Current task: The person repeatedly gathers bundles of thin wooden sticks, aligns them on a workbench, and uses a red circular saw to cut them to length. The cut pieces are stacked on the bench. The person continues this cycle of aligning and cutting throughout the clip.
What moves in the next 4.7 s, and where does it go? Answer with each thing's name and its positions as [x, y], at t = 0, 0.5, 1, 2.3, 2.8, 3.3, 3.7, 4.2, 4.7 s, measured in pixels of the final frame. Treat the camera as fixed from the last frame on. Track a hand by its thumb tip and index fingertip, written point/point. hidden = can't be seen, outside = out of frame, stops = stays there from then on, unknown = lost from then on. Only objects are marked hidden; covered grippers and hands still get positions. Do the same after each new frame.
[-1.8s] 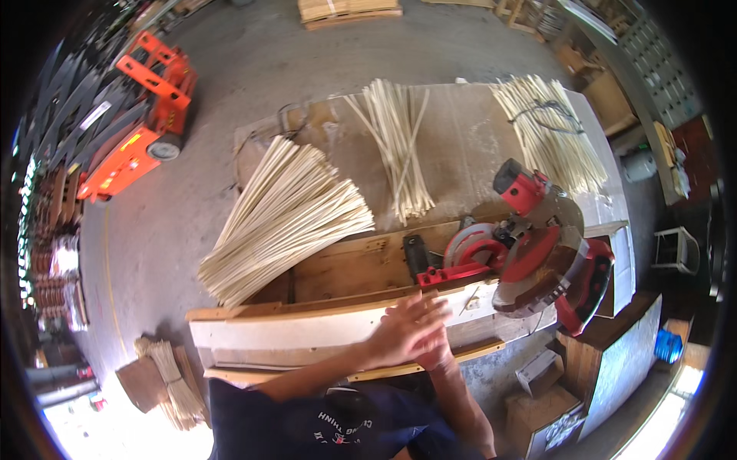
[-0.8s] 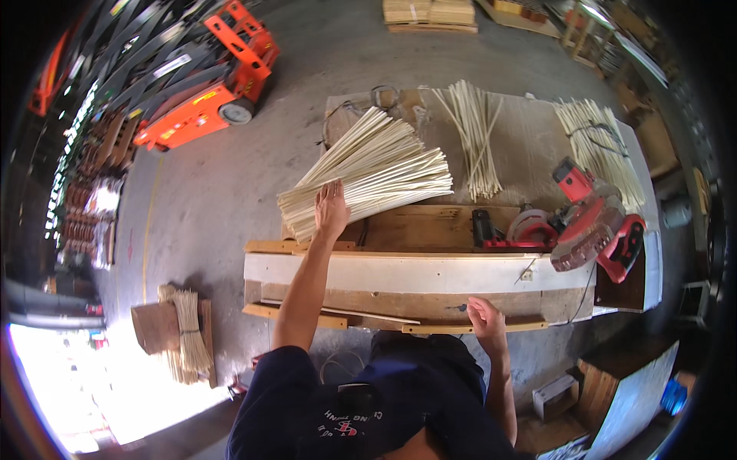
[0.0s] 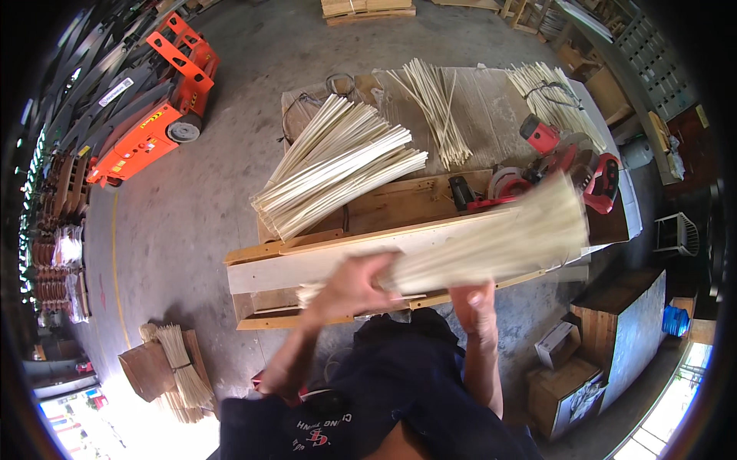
bundle of thin wooden sticks: [455, 255] [490, 279] [543, 235] [565, 287] [560, 267] [571, 277] [577, 282] [570, 284] [568, 283]
left hand: [396, 295]/[394, 250] [495, 311]/[485, 233] [548, 302]/[539, 206] [523, 333]/[523, 325] [495, 315]/[506, 307] [504, 323]/[515, 318] [492, 338]/[515, 332] [483, 344]/[509, 328] [488, 346]/[504, 339]
right hand: [473, 296]/[464, 241] [497, 310]/[508, 224] [498, 273]/[509, 227] [614, 256]/[609, 232] [609, 242]/[604, 222] [638, 255]/[635, 233] [640, 258]/[638, 235] [635, 255]/[631, 235] [627, 253]/[623, 236]

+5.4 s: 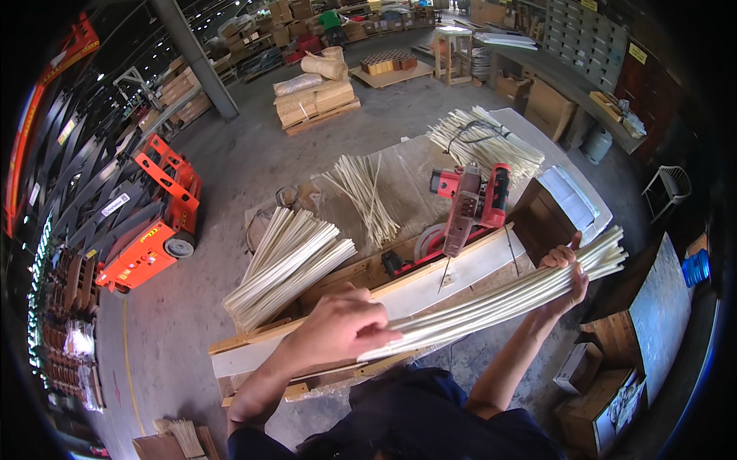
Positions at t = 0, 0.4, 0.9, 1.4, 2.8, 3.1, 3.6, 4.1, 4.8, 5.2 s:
bundle of thin wooden sticks: [489, 307] [500, 327] [531, 313] [473, 334] [309, 373] [296, 373] [303, 370] [296, 367] [295, 361] [298, 366]
left hand: [397, 342]/[372, 335] [387, 399]/[386, 386] [326, 336]/[323, 335] [375, 299]/[360, 276] [283, 378]/[286, 362] [282, 383]/[280, 361] [313, 385]/[295, 354] [301, 371]/[295, 354] [293, 346]/[294, 340] [293, 342]/[294, 336]
right hand: [581, 272]/[576, 227] [591, 263]/[580, 237] [598, 288]/[600, 273] [533, 308]/[524, 304] [361, 362]/[362, 327] [352, 365]/[333, 334] [351, 366]/[334, 339] [350, 353]/[342, 339] [352, 338]/[347, 326] [370, 331]/[367, 322]

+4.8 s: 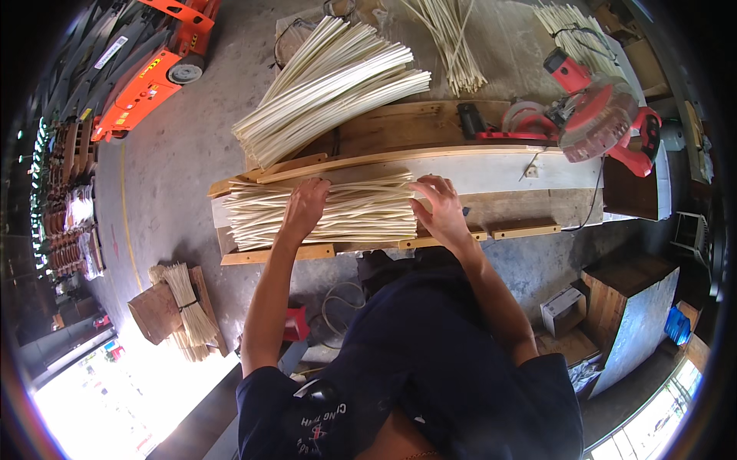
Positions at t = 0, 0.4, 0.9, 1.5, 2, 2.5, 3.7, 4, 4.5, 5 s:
small bunch of thin wooden sticks: hidden [352, 187] [421, 194] [424, 191] [432, 191] [442, 189] [433, 176] [425, 177] [435, 187] [445, 188]
left hand: [326, 192]/[329, 185] [331, 190]/[333, 182] [404, 219]/[397, 205] [392, 187]/[385, 184] [403, 184]/[404, 176] [409, 177]/[410, 172] [431, 166]/[429, 164] [396, 168]/[395, 164] [437, 182]/[436, 179] [451, 180]/[449, 175]
right hand: [411, 202]/[410, 185] [435, 199]/[436, 186] [440, 183]/[436, 174] [479, 180]/[474, 184] [480, 204]/[472, 206] [518, 197]/[517, 192] [494, 167]/[514, 151] [496, 170]/[514, 153] [503, 167]/[516, 153] [500, 161]/[512, 153]

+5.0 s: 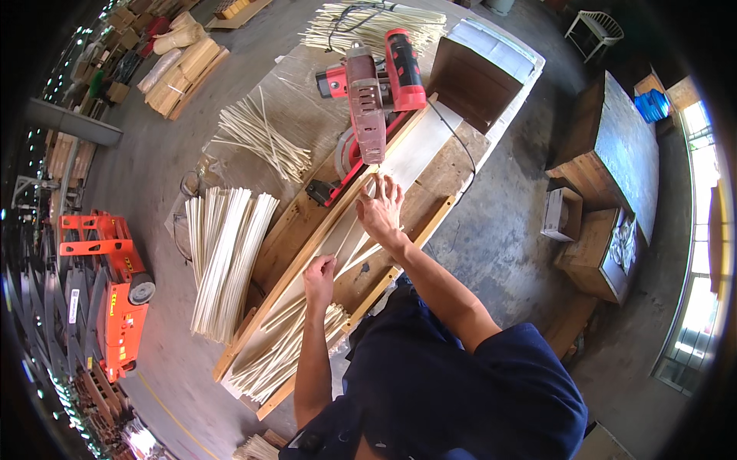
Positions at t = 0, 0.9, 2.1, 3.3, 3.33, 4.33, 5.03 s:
small bunch of thin wooden sticks: [337, 264] [331, 260] [332, 267] [331, 272] [330, 274] [329, 262] [324, 255]
left hand: [335, 256]/[332, 252] [321, 248]/[320, 247] [331, 258]/[326, 256] [308, 291]/[303, 286] [310, 292]/[305, 288] [325, 273]/[322, 274] [327, 260]/[323, 262]

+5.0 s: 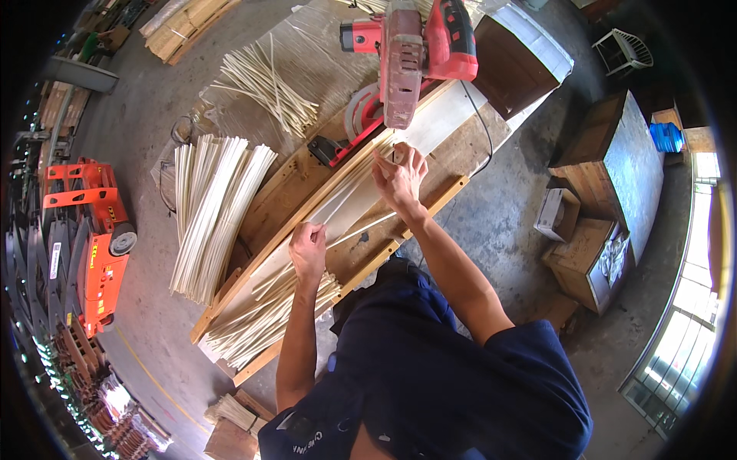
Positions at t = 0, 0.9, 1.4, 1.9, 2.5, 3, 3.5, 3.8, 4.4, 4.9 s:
left hand: [324, 224]/[320, 226] [326, 222]/[321, 224] [331, 212]/[329, 195] [334, 220]/[328, 198] [326, 235]/[315, 216] [309, 243]/[303, 231] [311, 243]/[300, 231] [313, 243]/[303, 234] [306, 242]/[305, 231] [343, 243]/[340, 234]

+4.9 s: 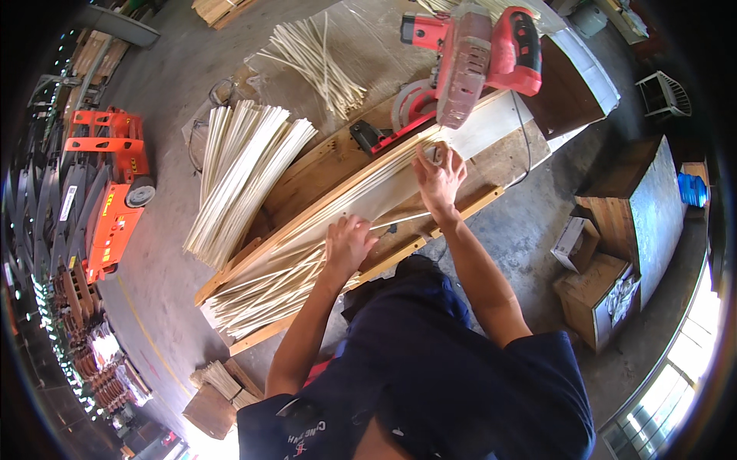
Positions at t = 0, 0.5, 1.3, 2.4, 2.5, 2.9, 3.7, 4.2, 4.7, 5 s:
left hand: [368, 232]/[366, 222] [363, 208]/[361, 206] [366, 203]/[363, 201] [291, 259]/[283, 262] [290, 252]/[280, 253] [395, 177]/[404, 154] [404, 170]/[411, 149] [406, 171]/[411, 148] [407, 163]/[412, 146] [405, 162]/[410, 145]
right hand: [413, 162]/[416, 145] [413, 162]/[412, 146] [415, 166]/[412, 147] [416, 165]/[414, 146] [416, 165]/[414, 146] [415, 164]/[413, 146] [412, 171]/[413, 145] [424, 202]/[422, 177] [491, 20]/[490, 28] [486, 21]/[489, 33]

